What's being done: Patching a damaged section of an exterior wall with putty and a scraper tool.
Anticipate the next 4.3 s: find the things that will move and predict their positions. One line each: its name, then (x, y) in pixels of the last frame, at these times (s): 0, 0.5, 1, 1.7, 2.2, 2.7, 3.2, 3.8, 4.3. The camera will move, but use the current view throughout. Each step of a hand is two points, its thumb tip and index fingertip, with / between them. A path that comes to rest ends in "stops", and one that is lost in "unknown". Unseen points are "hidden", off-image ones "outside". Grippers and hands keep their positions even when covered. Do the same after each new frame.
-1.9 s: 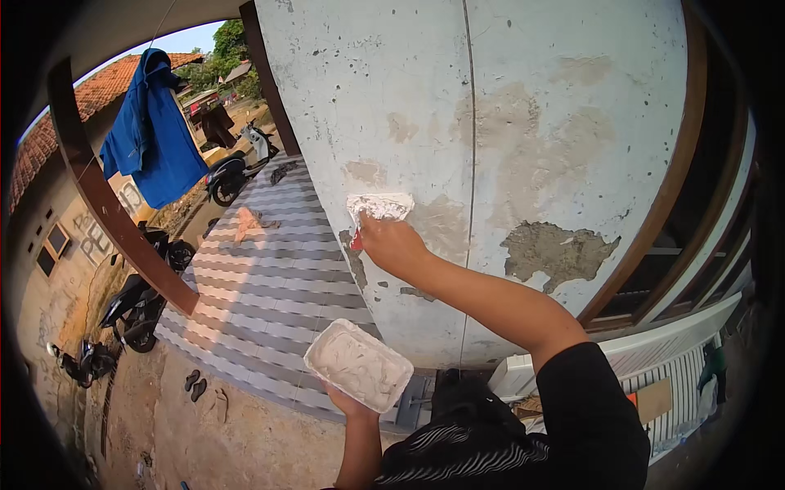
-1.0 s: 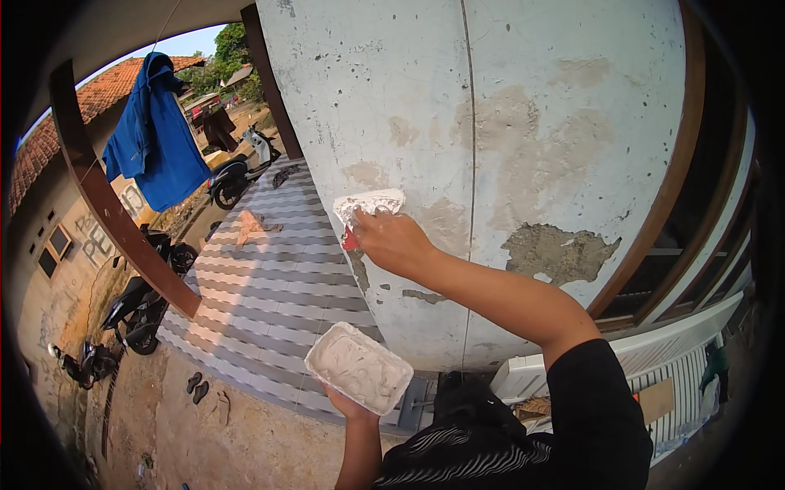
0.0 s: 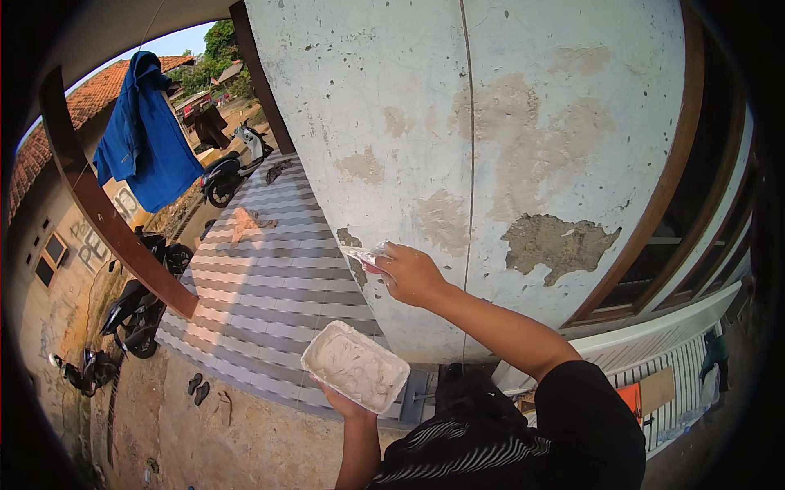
red-handled putty scraper: (365, 260) (382, 161) (385, 233) (368, 214) (401, 299) (475, 325) (433, 377) (449, 360) (438, 353)
white plastic tub of putty: (355, 366) (366, 363) (364, 366) (369, 366) (381, 362) (394, 358) hidden hidden hidden
left hand: (311, 374)/(331, 342) (324, 365)/(346, 336) (321, 373)/(342, 343) (327, 371)/(349, 342) unknown
right hand: (388, 277)/(378, 266) (401, 189)/(390, 173) (388, 256)/(382, 245) (369, 240)/(366, 233) (419, 311)/(411, 303) (487, 325)/(484, 316) (444, 394)/(435, 379) (451, 380)/(441, 360) (444, 373)/(433, 366)

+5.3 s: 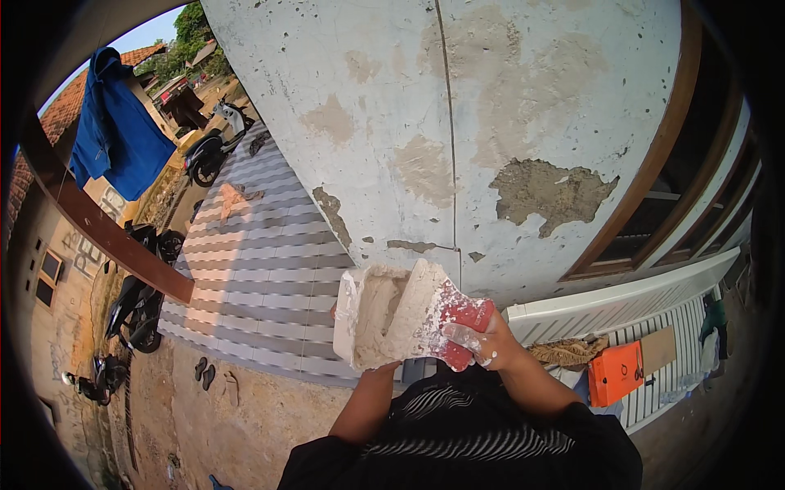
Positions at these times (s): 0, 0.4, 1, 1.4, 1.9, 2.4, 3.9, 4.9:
red-handled putty scraper: (435, 317) (448, 313) (434, 323) (443, 314) (505, 273) (545, 227) (590, 174) (600, 139)
white plastic tub of putty: hidden hidden hidden hidden (387, 291) (372, 309) (386, 302) (384, 308)
right hand: (447, 332)/(435, 321) (463, 333)/(449, 310) (443, 341)/(430, 328) (451, 322)/(442, 313) (518, 285)/(509, 275) (549, 234)/(547, 235) (587, 178)/(583, 174) (596, 138)/(591, 138)

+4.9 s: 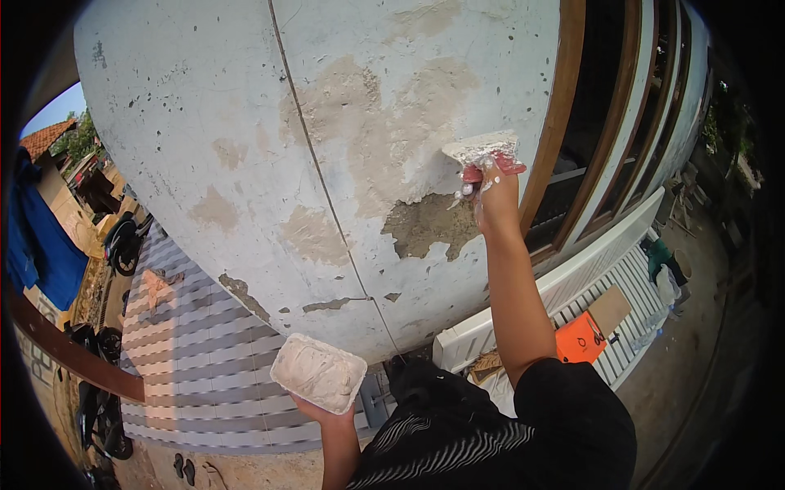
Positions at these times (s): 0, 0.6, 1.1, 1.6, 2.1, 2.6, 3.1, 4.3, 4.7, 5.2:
red-handled putty scraper: (485, 157) (404, 196) (426, 213) (364, 220) (425, 208) (351, 278) (433, 287) (363, 348) (353, 358) (360, 347)
white plastic tub of putty: (318, 374) (316, 377) (314, 380) (315, 383) (317, 387) (315, 395) (314, 376) (308, 374) (309, 361) (325, 355)
right hand: (481, 157)/(476, 158) (394, 217)/(413, 199) (418, 236)/(436, 218) (367, 244)/(381, 224) (417, 233)/(429, 219) (359, 301)/(361, 289) (454, 292)/(446, 289) (375, 366)/(363, 356) (368, 365)/(358, 360) (380, 346)/(369, 332)

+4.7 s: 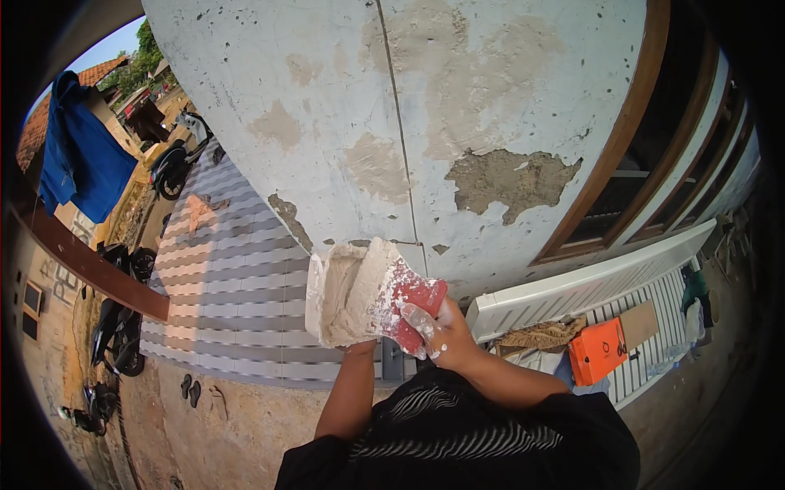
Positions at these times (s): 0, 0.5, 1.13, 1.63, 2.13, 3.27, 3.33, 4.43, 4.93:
red-handled putty scraper: (392, 296) (401, 288) (408, 293) (450, 250) (507, 185) (491, 178) (478, 179) (468, 195) (485, 187)
white plastic tub of putty: (345, 294) (361, 293) (368, 289) (374, 285) hidden hidden hidden (347, 317) (348, 315)
left hand: (316, 312)/(342, 262) (322, 316)/(342, 279) unknown
right hand: (407, 307)/(397, 300) (422, 290)/(413, 275) (427, 299)/(417, 285) (470, 263)/(461, 260) (494, 207)/(502, 202) (479, 197)/(491, 187) (470, 200)/(482, 190) (456, 218)/(467, 202) (477, 200)/(475, 203)

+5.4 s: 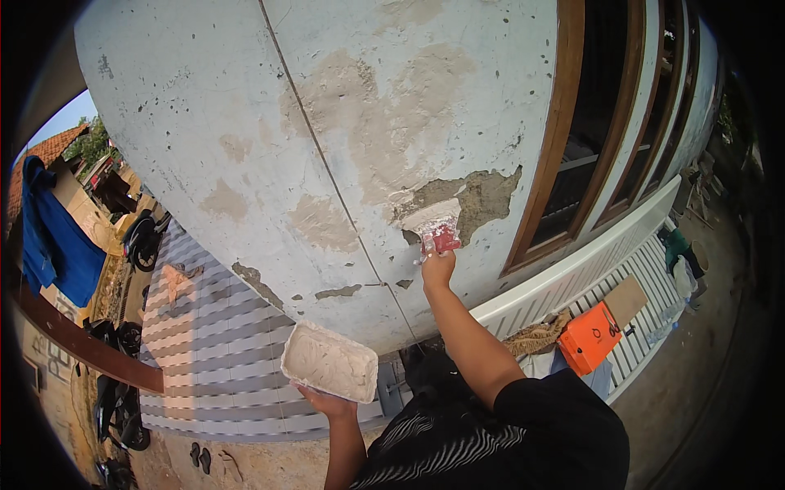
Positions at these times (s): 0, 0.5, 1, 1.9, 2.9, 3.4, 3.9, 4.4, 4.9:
red-handled putty scraper: (435, 225) (448, 237) (440, 219) (443, 219) (388, 238) (428, 247) (439, 222) (396, 240) (406, 229)
right hand: (427, 238)/(427, 246) (436, 252)/(435, 252) (426, 235)/(428, 234) (429, 236)/(434, 231) (389, 261)/(394, 248) (425, 265)/(423, 258) (431, 248)/(441, 229) (393, 267)/(399, 254) (412, 249)/(413, 244)

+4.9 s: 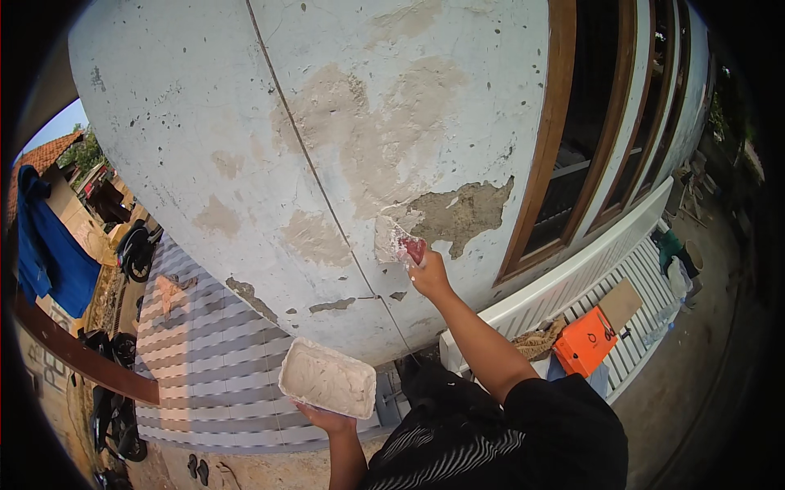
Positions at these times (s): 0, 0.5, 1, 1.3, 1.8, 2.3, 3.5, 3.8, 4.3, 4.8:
red-handled putty scraper: (399, 241) (443, 249) (422, 219) (457, 231) (430, 288) (366, 348) (369, 342) (365, 336) (346, 356) (354, 332)
white plastic tub of putty: (326, 377) (326, 376) (327, 372) (328, 369) (333, 364) (312, 372) (321, 358) (323, 361) (314, 361) (326, 361)
right hand: (405, 261)/(406, 256) (447, 264)/(447, 263) (425, 236)/(425, 239) (458, 243)/(458, 245) (440, 305)/(434, 297) (375, 369)/(370, 368) (386, 350)/(377, 345) (381, 346)/(373, 337) (356, 369)/(348, 361) (359, 352)/(353, 345)

